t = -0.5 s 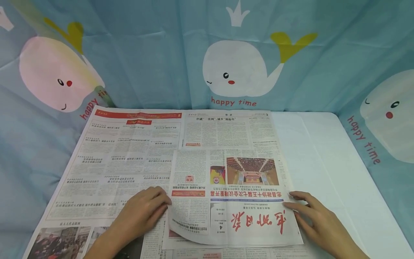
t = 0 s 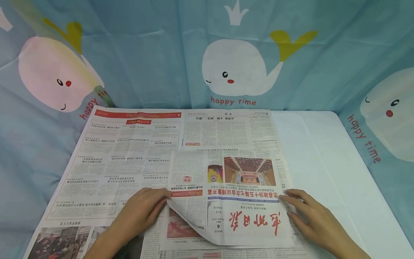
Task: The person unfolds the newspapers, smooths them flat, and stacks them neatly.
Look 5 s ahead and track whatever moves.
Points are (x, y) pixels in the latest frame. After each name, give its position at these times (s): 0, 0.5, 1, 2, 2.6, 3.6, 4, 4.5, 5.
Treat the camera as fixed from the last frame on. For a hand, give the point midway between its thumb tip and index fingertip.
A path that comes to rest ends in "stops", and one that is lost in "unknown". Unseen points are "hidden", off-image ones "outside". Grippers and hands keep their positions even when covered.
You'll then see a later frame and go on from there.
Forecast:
newspaper with red masthead: (228, 196) (227, 196) (226, 196) (227, 198) (227, 204) (229, 205) (233, 198) (231, 187) (232, 180)
left hand: (164, 200) (163, 199) (163, 199) (163, 200) (172, 213) (170, 204) (169, 198) (168, 165) (175, 159)
right hand: (281, 209) (280, 211) (280, 208) (281, 209) (290, 207) (286, 205) (289, 199) (288, 182) (285, 166)

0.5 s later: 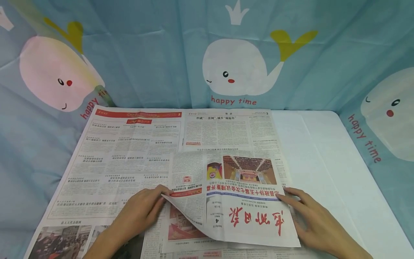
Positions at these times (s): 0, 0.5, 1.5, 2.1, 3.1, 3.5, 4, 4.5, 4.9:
newspaper with red masthead: (228, 196) (227, 196) (228, 197) (228, 204) (230, 205) (233, 197) (232, 187) (232, 179) (234, 179)
left hand: (164, 198) (163, 198) (164, 200) (172, 212) (171, 203) (170, 197) (169, 164) (176, 159) (177, 158)
right hand: (280, 211) (280, 207) (281, 209) (290, 207) (286, 205) (289, 199) (289, 182) (286, 166) (286, 158)

